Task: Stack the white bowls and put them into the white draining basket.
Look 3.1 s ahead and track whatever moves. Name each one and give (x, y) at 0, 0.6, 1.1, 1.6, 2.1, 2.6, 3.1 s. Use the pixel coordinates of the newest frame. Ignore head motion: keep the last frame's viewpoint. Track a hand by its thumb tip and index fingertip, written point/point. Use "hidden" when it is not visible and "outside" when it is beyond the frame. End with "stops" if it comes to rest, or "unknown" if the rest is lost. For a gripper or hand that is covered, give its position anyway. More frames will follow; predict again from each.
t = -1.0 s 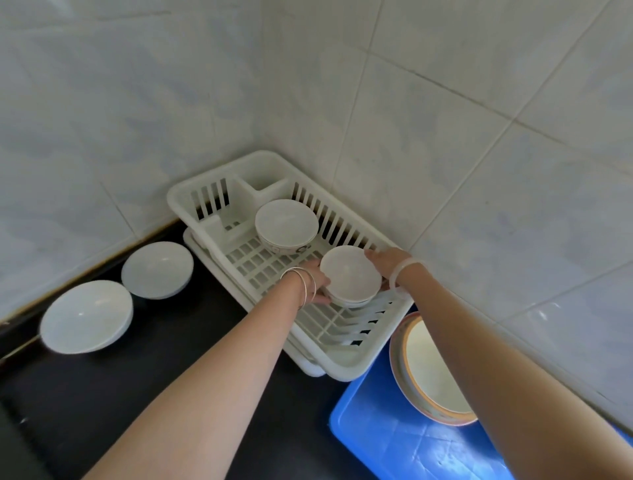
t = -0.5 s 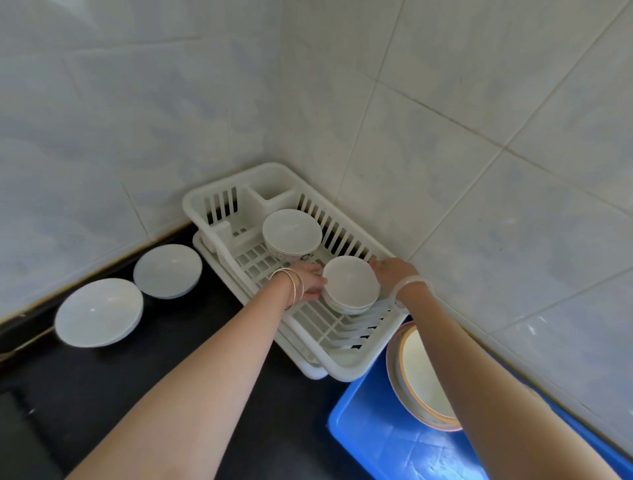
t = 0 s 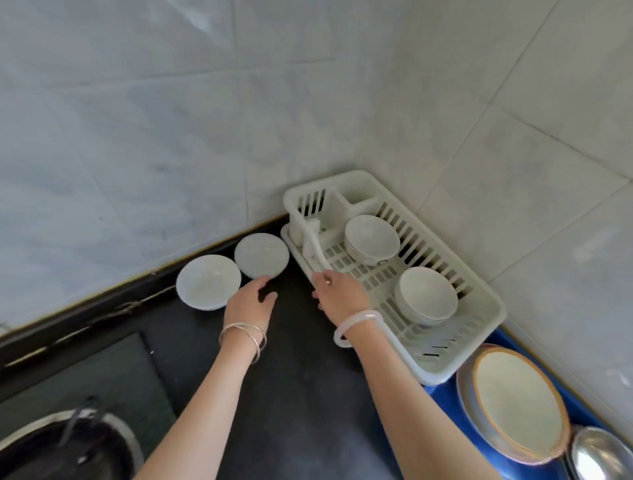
small shallow white bowl: (261, 255) (261, 256) (230, 247) (208, 277) (219, 277) (331, 240) (375, 272)
wider shallow white bowl: (209, 282) (210, 282) (210, 285) (210, 286) (221, 283) (331, 246) (372, 278)
left hand: (273, 291)/(266, 273) (199, 302)/(171, 280) (186, 291)/(180, 280) (187, 290)/(181, 281) (199, 294)/(190, 276) (303, 251)/(304, 227) (346, 272)/(350, 264)
right hand: (316, 272)/(313, 284) (275, 271)/(277, 267) (259, 257)/(255, 253) (239, 277)/(237, 283) (243, 288)/(244, 269) (354, 259)/(359, 242) (389, 295)/(394, 287)

